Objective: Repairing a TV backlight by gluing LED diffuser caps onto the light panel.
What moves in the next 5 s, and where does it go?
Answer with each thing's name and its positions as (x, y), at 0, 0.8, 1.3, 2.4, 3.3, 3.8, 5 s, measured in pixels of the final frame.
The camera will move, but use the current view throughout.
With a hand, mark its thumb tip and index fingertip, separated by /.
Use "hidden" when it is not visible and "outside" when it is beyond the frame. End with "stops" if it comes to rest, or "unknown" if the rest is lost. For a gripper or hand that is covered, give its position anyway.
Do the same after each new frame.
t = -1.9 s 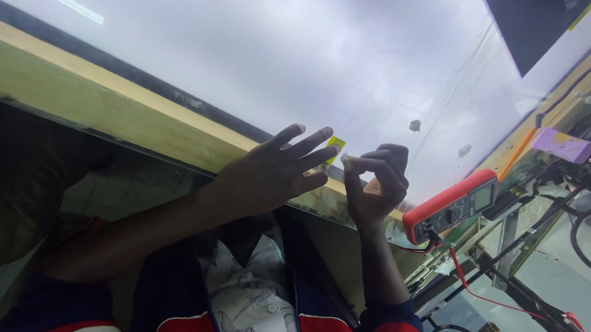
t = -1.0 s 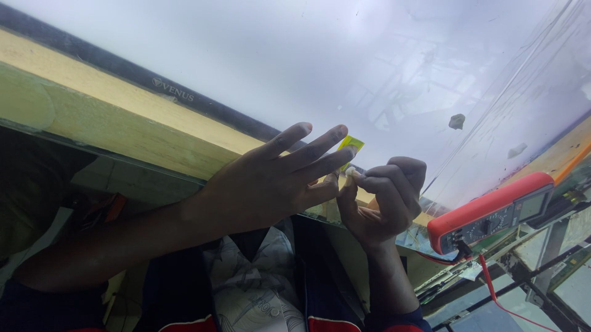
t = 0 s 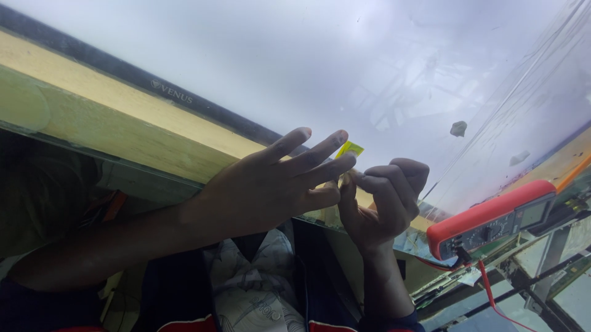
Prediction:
small white cotton wad: (351, 173) (351, 173) (350, 175) (361, 169) (361, 162) (360, 159) (367, 149)
left hand: (311, 189)/(352, 178) (322, 182)/(339, 175) (320, 182)/(339, 176) (317, 185)/(329, 176) (319, 181)/(338, 174) (317, 179)/(335, 175) (319, 185)/(327, 181)
right hand: (352, 170)/(357, 191) (351, 173)/(353, 184) (354, 175)/(356, 196) (364, 169)/(365, 184) (363, 161)/(363, 175) (362, 157)/(363, 171) (370, 147)/(370, 170)

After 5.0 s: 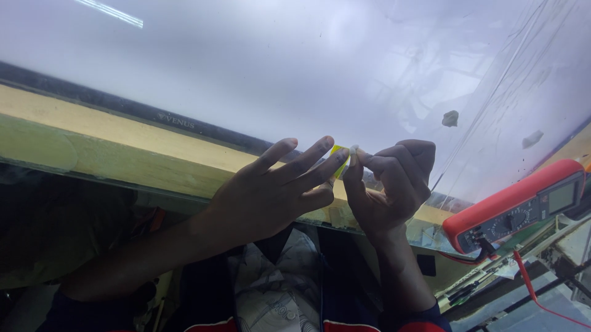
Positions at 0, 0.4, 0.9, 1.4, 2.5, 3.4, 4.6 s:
small white cotton wad: (356, 149) (364, 151) (364, 150) (360, 160) (351, 175) (339, 178) (346, 181)
left hand: (315, 189)/(322, 184) (316, 188)/(324, 183) (319, 189)/(323, 183) (316, 186)/(326, 180) (316, 188)/(330, 178) (317, 190)/(337, 175) (312, 192)/(325, 183)
right hand: (358, 148)/(361, 170) (373, 150)/(370, 175) (372, 149)/(372, 175) (363, 160)/(367, 180) (354, 172)/(359, 185) (338, 178)/(342, 187) (352, 179)/(355, 191)

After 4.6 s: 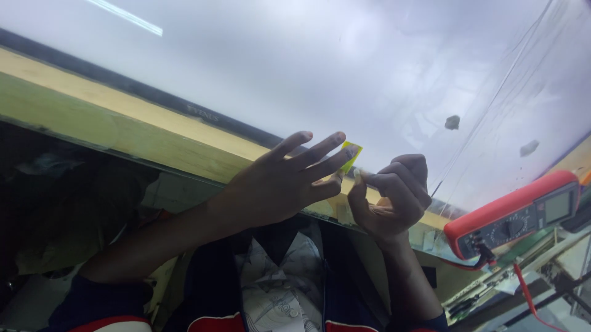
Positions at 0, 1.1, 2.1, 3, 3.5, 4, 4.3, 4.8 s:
small white cotton wad: (357, 172) (377, 197) (373, 200) hidden hidden hidden hidden (347, 183)
pump dispenser bottle with open flip lid: hidden outside outside outside (309, 40) (306, 29) (288, 70) (301, 35)
left hand: (324, 183)/(338, 175) outside (279, 8)/outside (340, 58)/outside (321, 98)/(282, 26) (318, 90)/(277, 15) (325, 74)/(316, 9) (328, 66)/(282, 7)
right hand: (363, 171)/(364, 182) (377, 193)/(383, 206) (374, 195)/(378, 207) unknown

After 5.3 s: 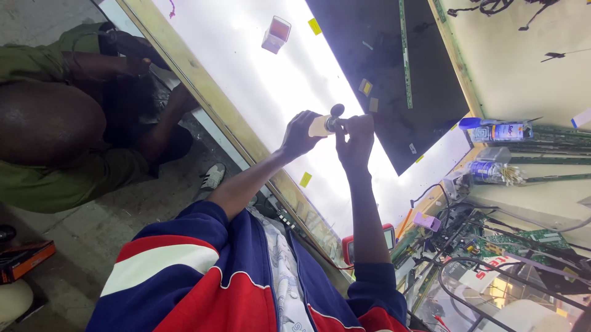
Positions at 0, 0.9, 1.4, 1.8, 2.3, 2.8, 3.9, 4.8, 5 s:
small white cotton wad: (336, 124) (337, 126) (337, 127) (337, 128) (337, 129) (336, 127) (344, 123) (345, 124) (349, 129)
pump dispenser bottle with open flip lid: (323, 125) (323, 126) (323, 128) (326, 128) (323, 126) (322, 126) (324, 123) (323, 122) (337, 135)
left hand: (329, 133)/(323, 121) (328, 133)/(321, 124) (323, 131)/(318, 123) (329, 141)/(320, 123) (327, 138)/(321, 123) (326, 140)/(320, 122) (328, 139)/(321, 120) (325, 139)/(322, 107) (324, 142)/(320, 106)
right hand: (338, 123)/(338, 127) (337, 124)/(339, 127) (324, 128)/(335, 133) (335, 126)/(339, 127) (336, 124)/(341, 131) (338, 128)/(340, 131) (343, 125)/(345, 125) (349, 125)/(347, 127) (356, 129)/(353, 129)

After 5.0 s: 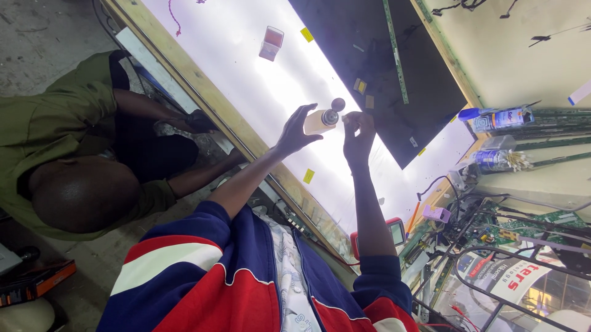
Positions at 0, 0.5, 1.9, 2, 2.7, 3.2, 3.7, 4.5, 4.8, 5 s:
small white cotton wad: (344, 118) (342, 181) (316, 177) (317, 178) (316, 177) (318, 176) (323, 179) (319, 172) stops
left hand: (323, 137)/(316, 102) (302, 160)/(310, 156) (303, 176)/(312, 172) (303, 175)/(312, 172) (303, 176)/(311, 173) (301, 179)/(312, 175) (303, 177)/(311, 174) (305, 177)/(316, 172) stops
right hand: (350, 118)/(347, 119) (343, 182)/(343, 183) (317, 176)/(318, 181) (317, 177)/(318, 181) (317, 176)/(318, 180) (319, 174)/(321, 178) (325, 178)/(326, 182) (319, 171)/(321, 175) stops

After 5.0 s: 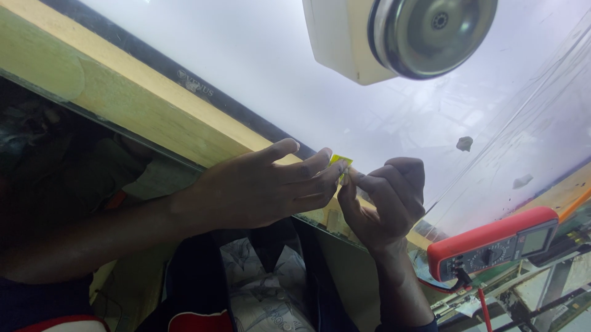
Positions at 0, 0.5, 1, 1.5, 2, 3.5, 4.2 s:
small white cotton wad: (348, 171) (362, 178) (362, 194) (360, 200) (355, 194) (351, 197) (363, 193)
left hand: (309, 194)/(340, 177) (302, 192)/(334, 197) unknown
right hand: (348, 167)/(354, 183) (368, 169)/(369, 188) (367, 192)/(366, 207) (357, 193)/(364, 202) (362, 191)/(355, 212) (356, 192)/(353, 211) (366, 194)/(365, 208)

